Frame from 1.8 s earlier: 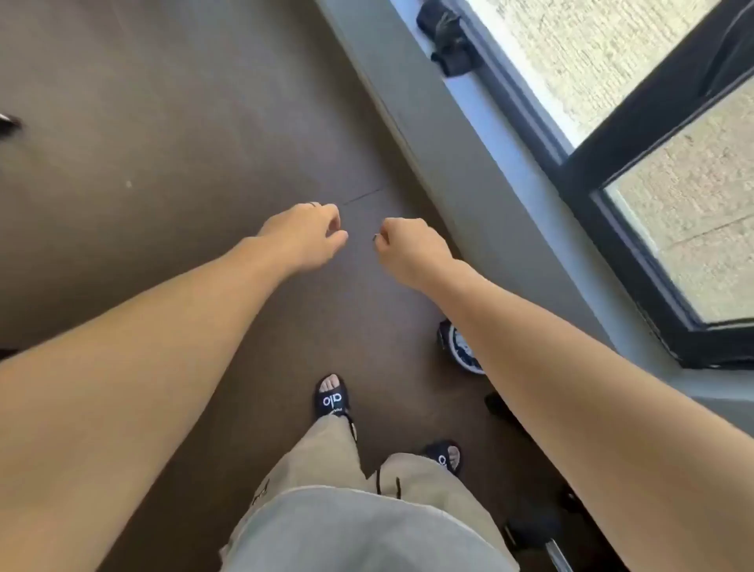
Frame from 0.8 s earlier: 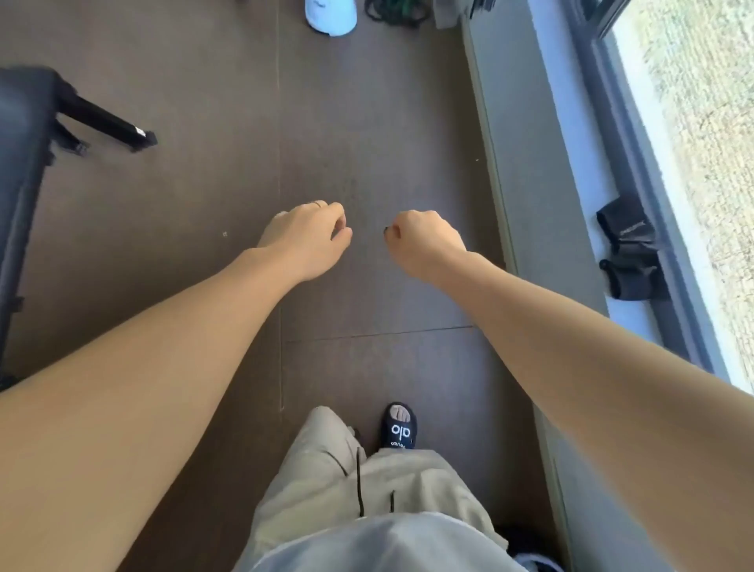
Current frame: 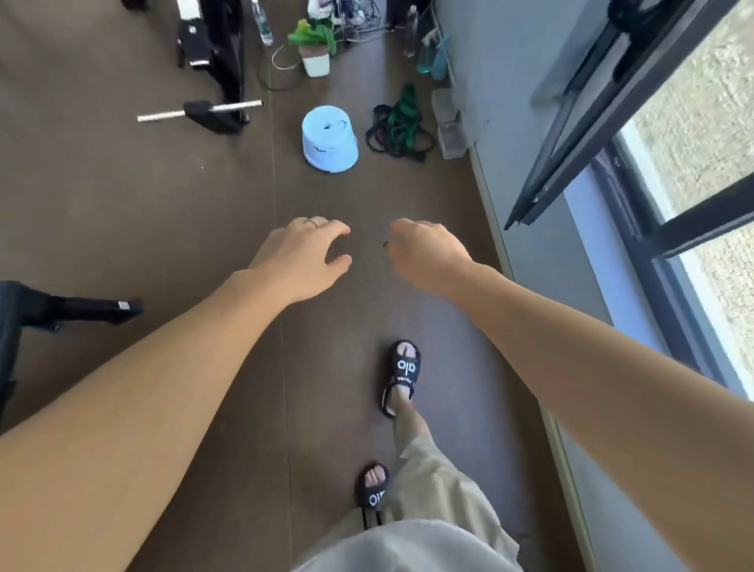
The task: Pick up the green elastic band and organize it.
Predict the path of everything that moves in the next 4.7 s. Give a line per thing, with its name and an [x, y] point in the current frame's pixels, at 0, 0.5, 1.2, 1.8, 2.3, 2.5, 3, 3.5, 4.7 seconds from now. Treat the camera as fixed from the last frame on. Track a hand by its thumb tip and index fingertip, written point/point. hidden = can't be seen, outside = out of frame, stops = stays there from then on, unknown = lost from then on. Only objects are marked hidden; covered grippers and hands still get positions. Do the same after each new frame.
green elastic band: [405, 118] [405, 118] [405, 118] [405, 118] [405, 118] [405, 121] [409, 110] [413, 84] [421, 76]
left hand: [347, 252]/[348, 227] [331, 38]/[325, 44] outside outside [410, 83]/[417, 88] [405, 96]/[415, 100] [411, 86]/[425, 86] [421, 55]/[430, 53] [433, 53]/[442, 48]
right hand: [391, 239]/[395, 236] [368, 48]/[371, 59] outside outside [404, 94]/[412, 98] [401, 107]/[407, 108] [422, 78]/[417, 86] [432, 42]/[430, 47] [443, 41]/[442, 44]

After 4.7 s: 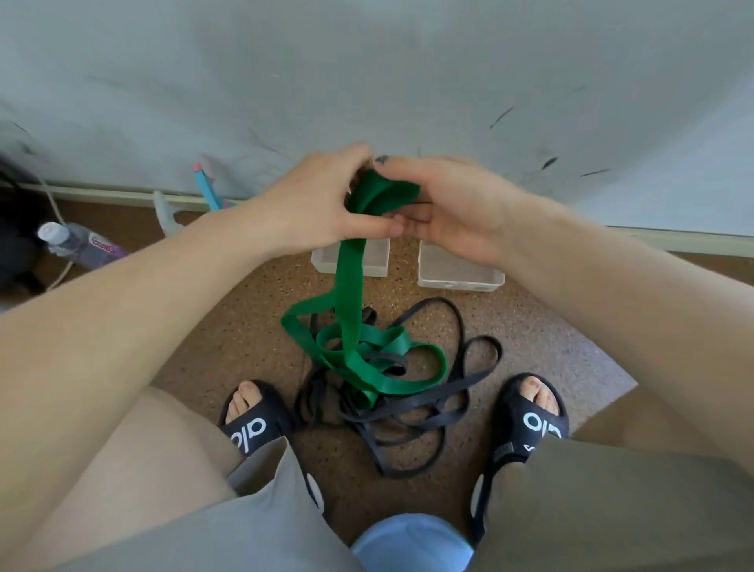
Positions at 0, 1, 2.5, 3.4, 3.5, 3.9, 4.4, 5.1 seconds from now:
green elastic band: [353, 289] [350, 303] [348, 291] [352, 312] [371, 304] [354, 297] [359, 329] [367, 312]
left hand: [404, 229]/[383, 188] [401, 253]/[382, 211] [394, 238]/[378, 211] [391, 271]/[383, 227] [395, 290]/[399, 248] [393, 257]/[370, 237] [396, 290]/[393, 257] [380, 268]/[385, 221]
right hand: [377, 171]/[365, 182] [398, 175]/[391, 185] [447, 152]/[433, 144] [386, 191]/[377, 182] [393, 161]/[391, 156] [427, 160]/[433, 177] [367, 209]/[357, 223] [392, 194]/[391, 215]

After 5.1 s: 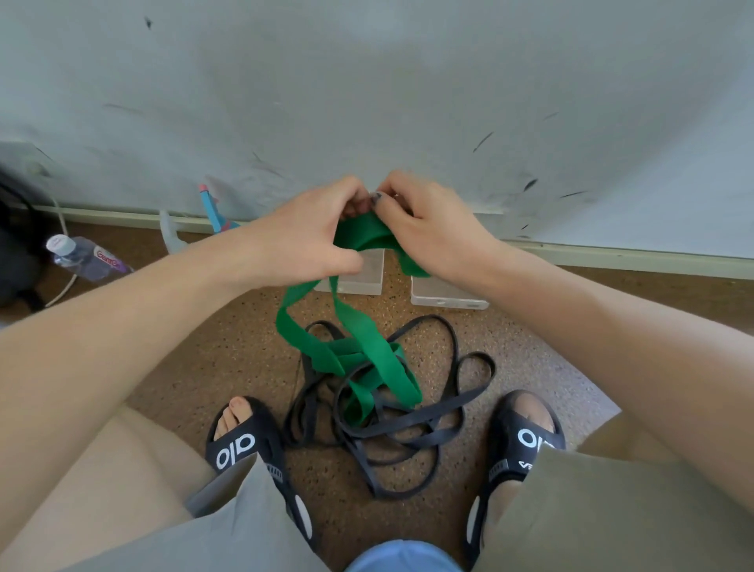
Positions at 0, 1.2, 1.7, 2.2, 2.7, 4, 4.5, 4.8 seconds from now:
green elastic band: [356, 307] [348, 281] [357, 313] [374, 273] [383, 262] [372, 253] [381, 280] [375, 242]
left hand: [367, 262]/[373, 221] [375, 242]/[355, 227] [405, 271]/[403, 222] [386, 266]/[389, 205] [373, 257]/[410, 226] [393, 241]/[386, 212] [393, 266]/[385, 234] [387, 261]/[380, 226]
right hand: [379, 196]/[379, 216] [416, 152]/[425, 159] [354, 178]/[364, 209] [386, 143]/[394, 165] [404, 141]/[420, 159] [387, 160]/[384, 208] [375, 173]/[391, 178] [386, 144]/[407, 152]

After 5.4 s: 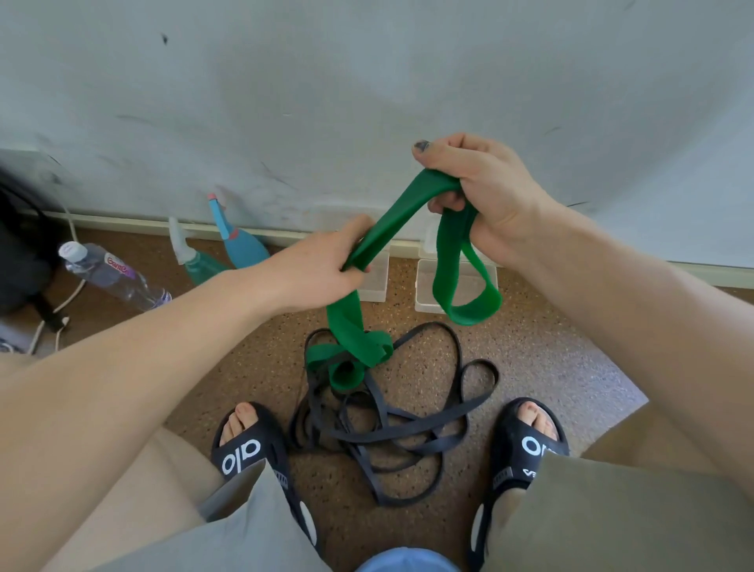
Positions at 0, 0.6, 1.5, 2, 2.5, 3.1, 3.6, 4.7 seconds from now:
green elastic band: [395, 236] [395, 215] [362, 238] [375, 276] [391, 241] [396, 258] [397, 253] [377, 249]
left hand: [362, 273]/[378, 249] [347, 235]/[357, 234] [400, 248]/[365, 231] [372, 301]/[373, 246] [336, 262]/[356, 245] [401, 299]/[406, 273] [383, 249]/[371, 234] [343, 252]/[347, 241]
right hand: [413, 153]/[436, 164] [440, 114]/[463, 136] [389, 176]/[367, 236] [372, 211]/[391, 211] [417, 173]/[438, 176] [414, 149]/[437, 165] [407, 159]/[426, 168] [358, 209]/[403, 233]

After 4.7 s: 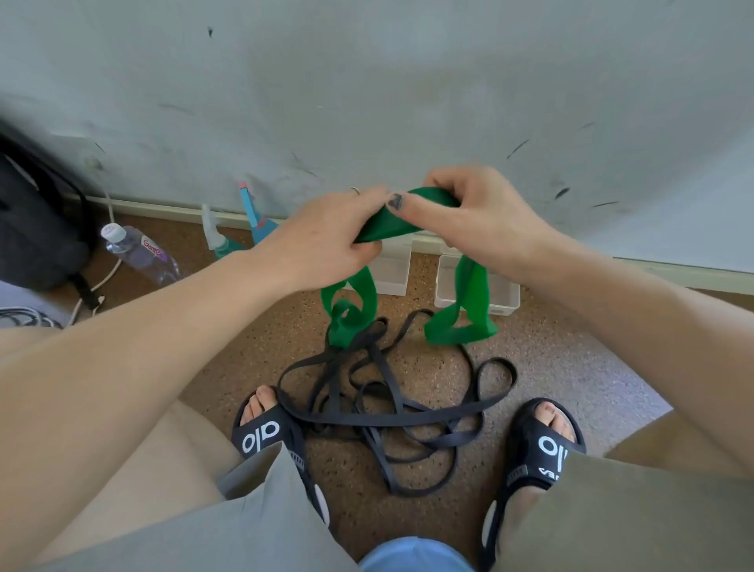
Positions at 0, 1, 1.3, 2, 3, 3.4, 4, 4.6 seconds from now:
green elastic band: [406, 236] [397, 321] [398, 299] [421, 288] [418, 271] [423, 307] [439, 296] [467, 266]
left hand: [372, 239]/[377, 228] [414, 266]/[406, 235] [367, 256]/[375, 236] [366, 214]/[379, 200] [366, 275]/[351, 263] [410, 291]/[380, 277] [392, 281]/[387, 239] [367, 207]/[392, 209]
right hand: [392, 195]/[434, 220] [388, 199]/[391, 242] [417, 192]/[422, 199] [425, 226]/[421, 273] [432, 211]/[469, 247] [416, 187]/[414, 245] [430, 196]/[427, 220] [473, 190]/[473, 202]

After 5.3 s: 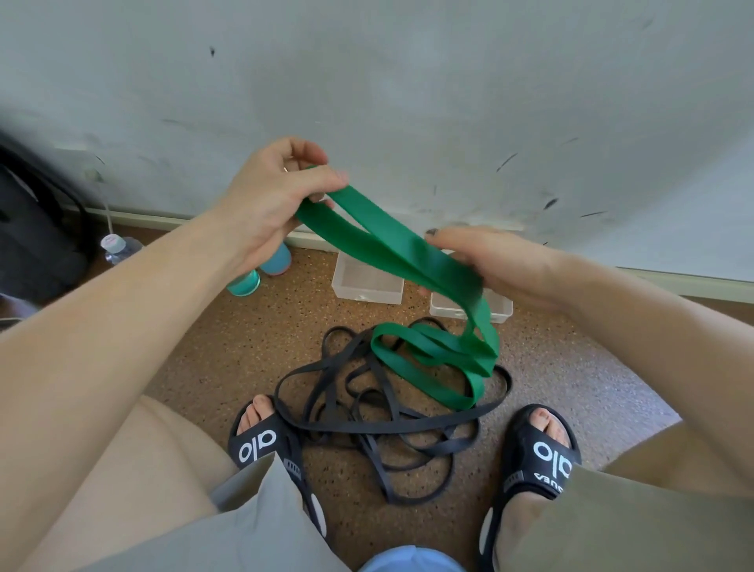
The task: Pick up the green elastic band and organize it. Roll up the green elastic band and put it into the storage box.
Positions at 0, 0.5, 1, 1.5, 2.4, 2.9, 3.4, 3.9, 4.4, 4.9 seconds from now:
green elastic band: [436, 289] [441, 310] [435, 297] [415, 286] [404, 309] [407, 313] [408, 311] [410, 309] [412, 312] [417, 305]
left hand: [346, 183]/[331, 162] [381, 192]/[377, 241] [383, 190]/[397, 230] [369, 177]/[361, 162] [403, 236]/[388, 198] [403, 246]/[402, 221] [400, 229]/[389, 209] [406, 227]/[396, 200] [406, 229]/[393, 205] [413, 229]/[396, 204]
right hand: [424, 240]/[412, 266] [401, 243]/[394, 247] [393, 251]/[390, 249] [380, 270]/[391, 267] [399, 220]/[408, 201] [399, 226]/[422, 210] [401, 214]/[418, 210] [411, 206]/[415, 205] [393, 221]/[402, 223] [400, 213]/[391, 213]

